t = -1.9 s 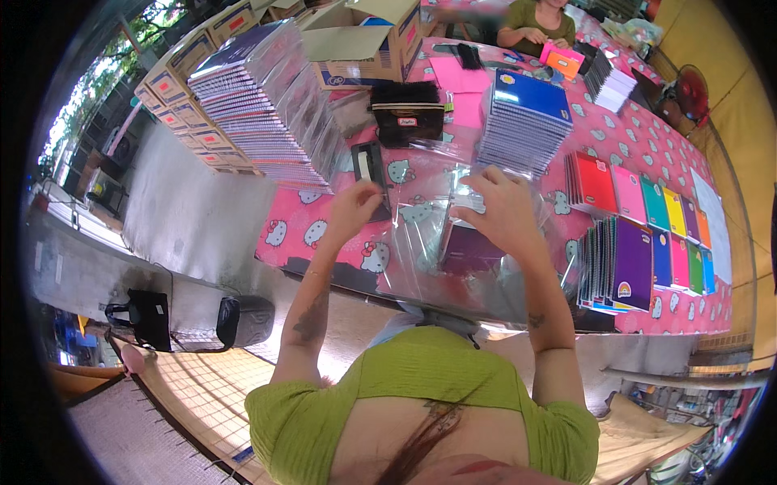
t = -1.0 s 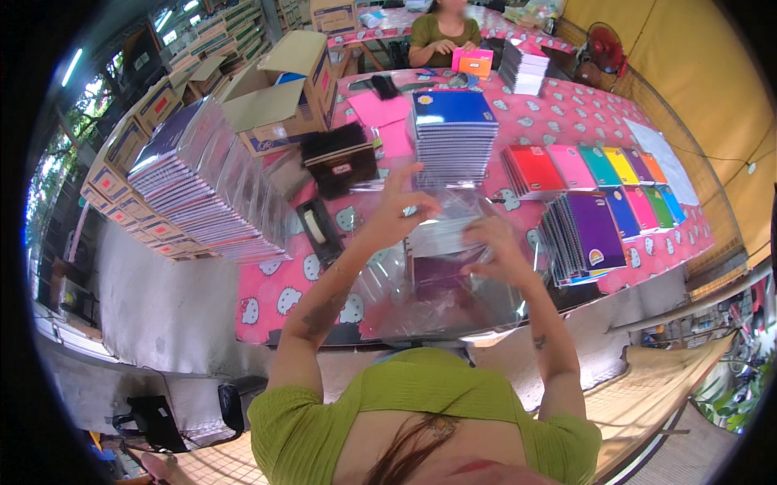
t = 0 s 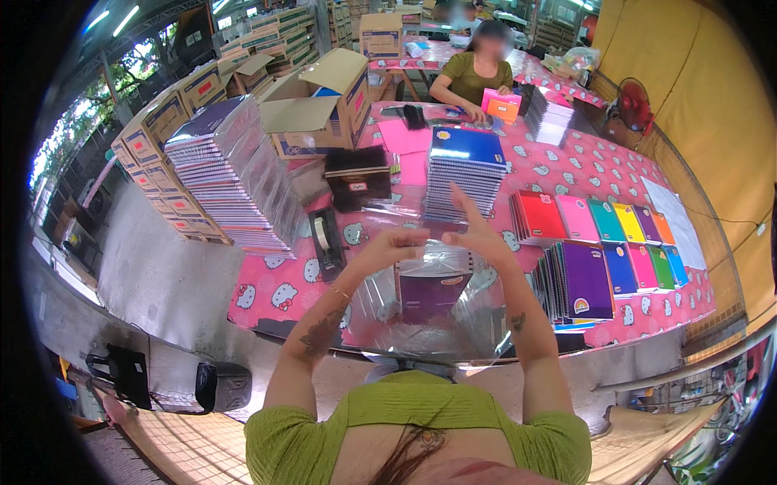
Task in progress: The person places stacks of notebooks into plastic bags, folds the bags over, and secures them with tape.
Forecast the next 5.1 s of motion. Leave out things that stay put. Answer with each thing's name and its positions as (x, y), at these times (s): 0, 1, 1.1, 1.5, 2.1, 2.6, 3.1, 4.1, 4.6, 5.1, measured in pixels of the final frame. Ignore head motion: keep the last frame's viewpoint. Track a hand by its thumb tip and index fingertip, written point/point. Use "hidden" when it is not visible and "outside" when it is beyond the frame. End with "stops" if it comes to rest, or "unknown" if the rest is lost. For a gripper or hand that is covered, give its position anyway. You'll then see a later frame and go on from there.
plastic-wrapped notebook stack with purple cover: (433, 279) (431, 280) (432, 280) (426, 277) (432, 277) (423, 276) (423, 262) (218, 115) (205, 109) (205, 109)
clear plastic wrapping sheet: hidden hidden hidden hidden hidden hidden hidden (418, 292) (409, 279) (426, 277)
left hand: (419, 251)/(423, 230) (429, 259)/(424, 236) (428, 258)/(425, 244) (348, 226)/(345, 224) (322, 272)/(317, 274) (423, 252)/(424, 254) (395, 284)/(383, 252) (221, 119)/(186, 114) (353, 255)/(349, 231) (422, 325)/(419, 297)
right hand: (439, 231)/(439, 210) (442, 260)/(448, 243) (445, 259)/(449, 243) (440, 252)/(443, 241) (443, 249)/(443, 239) (439, 251)/(440, 237) (439, 281)/(449, 241) (476, 244)/(481, 233) (447, 287)/(470, 269) (455, 281)/(474, 254)

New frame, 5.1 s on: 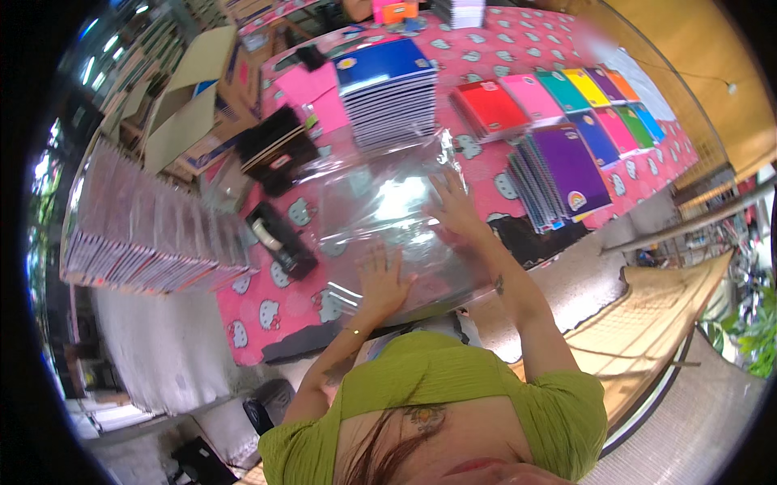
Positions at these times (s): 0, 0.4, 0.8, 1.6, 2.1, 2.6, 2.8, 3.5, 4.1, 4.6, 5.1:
notebook stack with purple front and blue back: (569, 171) (565, 171) (562, 172) (553, 193) (419, 243) (419, 242) (421, 244) (382, 231) (409, 225) (402, 226) (401, 224)
left hand: (413, 274)/(397, 246) (517, 205)/(506, 182) (542, 171)/(526, 168) (508, 213)/(534, 193) (406, 264)/(377, 228) (410, 262)/(378, 219) (407, 259)/(369, 205) (363, 233)/(343, 221) (391, 222)/(373, 230) (359, 239)/(358, 242) (375, 315)/(374, 308)
right hand: (426, 213)/(435, 176) (584, 152)/(596, 149) (573, 152)/(570, 162) (564, 160)/(541, 158) (440, 250)/(446, 190) (432, 255)/(446, 199) (433, 255)/(445, 204) (447, 251)/(456, 204) (453, 215)/(451, 208) (447, 225)/(446, 217) (444, 290)/(444, 279)

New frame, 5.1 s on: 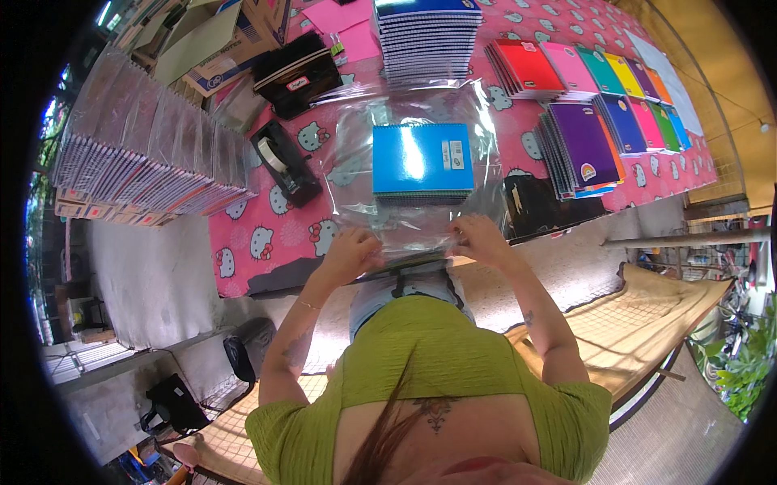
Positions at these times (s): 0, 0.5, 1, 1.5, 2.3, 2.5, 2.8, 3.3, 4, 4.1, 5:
clear plastic wrapping sheet: (415, 173) (414, 151) (413, 153) (419, 149) (411, 159) stops
left hand: (375, 255)/(375, 247) (345, 162)/(348, 162) (403, 104)/(402, 100) (413, 101)/(414, 90) (416, 174)/(418, 163) (421, 177)/(423, 159) (422, 177)/(425, 158) (277, 191)/(268, 181) (303, 191)/(303, 196) (328, 182)/(327, 187) (432, 199)/(432, 179)
right hand: (452, 239)/(455, 227) (446, 188)/(450, 164) (393, 217)/(395, 183) (399, 214)/(398, 181) (416, 207)/(414, 179) (486, 139)/(488, 124) (447, 176)/(454, 149) (438, 202)/(436, 170) (434, 201)/(433, 171) (434, 201)/(433, 172) (428, 110)/(426, 112)

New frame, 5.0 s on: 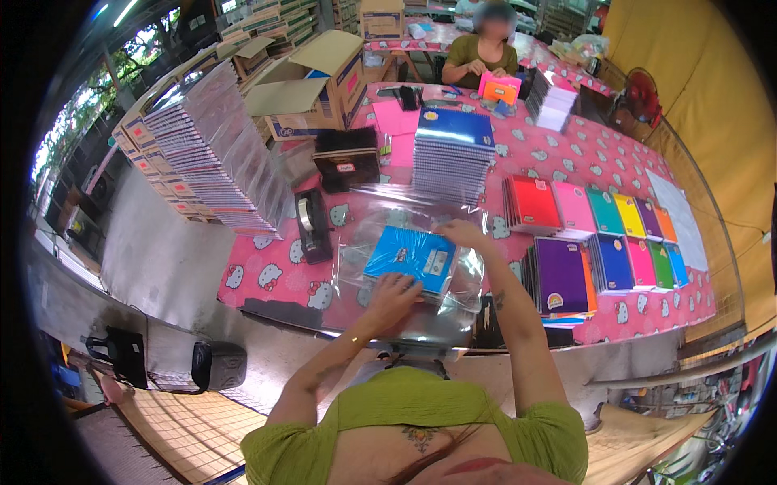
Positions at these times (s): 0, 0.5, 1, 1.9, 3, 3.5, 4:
notebook stack with purple front and blue back: (412, 259) (407, 257) (391, 253) (400, 261) (409, 256) (407, 261) (408, 263)
clear plastic wrapping sheet: (410, 261) (407, 250) (389, 247) (399, 250) (409, 244) (407, 253) (408, 256)
left hand: (413, 296)/(417, 280) (339, 247)/(334, 235) (308, 258)/(310, 259) (407, 224)/(413, 218) (412, 204)/(410, 191) (398, 258)/(400, 231) (401, 247)/(395, 223)
right hand: (434, 226)/(434, 227) (442, 244)/(440, 215) (368, 236)/(371, 212) (427, 272)/(425, 242) (418, 213)/(413, 203) (422, 262)/(417, 233) (418, 245)/(422, 219)

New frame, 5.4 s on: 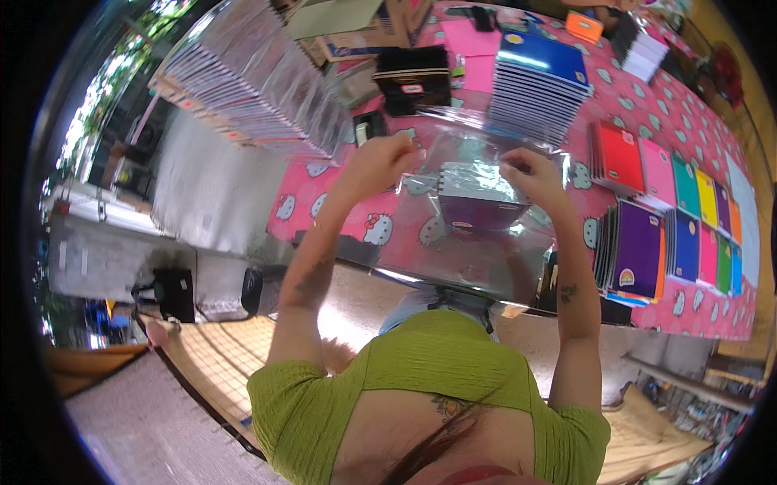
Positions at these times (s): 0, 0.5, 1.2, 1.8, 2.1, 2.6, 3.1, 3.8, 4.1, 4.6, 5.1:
notebook stack with purple front and blue back: (482, 198) (476, 201) (483, 189) (451, 221) (442, 217) (438, 219) (468, 221) (471, 218) (473, 224) (464, 220) (473, 207)
clear plastic wrapping sheet: (482, 193) (478, 196) (488, 182) (451, 211) (441, 208) (443, 205) (475, 207) (474, 198) (475, 212) (465, 212) (473, 201)
left hand: (408, 161)/(400, 155) (473, 169)/(478, 165) (437, 217)/(424, 168) (370, 171)/(366, 166) (378, 175)/(382, 173) (426, 168)/(437, 150) (454, 170)/(465, 166) (451, 153)/(450, 121) (471, 188)/(479, 167) (460, 209)/(466, 187) (484, 165)/(483, 162)
right hand: (503, 169)/(505, 160) (497, 173)/(506, 148) (514, 214)/(516, 193) (490, 189)/(498, 160) (453, 185)/(459, 166) (430, 195)/(443, 168) (518, 231)/(553, 192) (493, 167)/(503, 153) (502, 198)/(506, 143) (492, 211)/(493, 199) (497, 187)/(501, 167)

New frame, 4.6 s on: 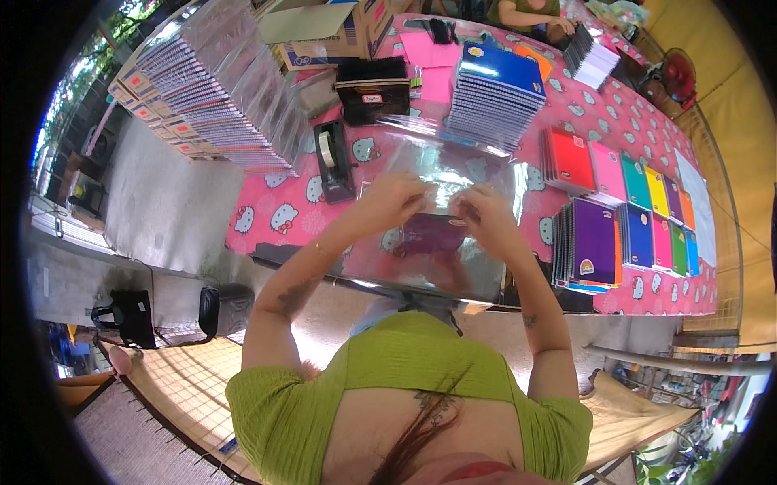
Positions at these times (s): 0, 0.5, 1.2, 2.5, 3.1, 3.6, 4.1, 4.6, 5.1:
notebook stack with purple front and blue back: (435, 221) (439, 210) (438, 212) (239, 6) (182, 6) (170, 9) outside stops
clear plastic wrapping sheet: (435, 213) (439, 204) (437, 208) (238, 3) (184, 5) (172, 9) outside stops
left hand: (427, 212)/(433, 191) (448, 170)/(446, 169) (329, 197)/(329, 198) (208, 47)/(175, 50) (130, 36)/(124, 51) (118, 68)/(124, 62) (147, 376)/(71, 341) (303, 376)/(321, 347) (561, 239)/(550, 233)
right hand: (458, 213)/(458, 201) (461, 191)/(463, 173) (463, 189)/(461, 174) (352, 50)/outside (216, 31)/outside (192, 32)/(204, 12) (310, 355)/(222, 361) (487, 229)/(478, 205) (609, 253)/(603, 251)

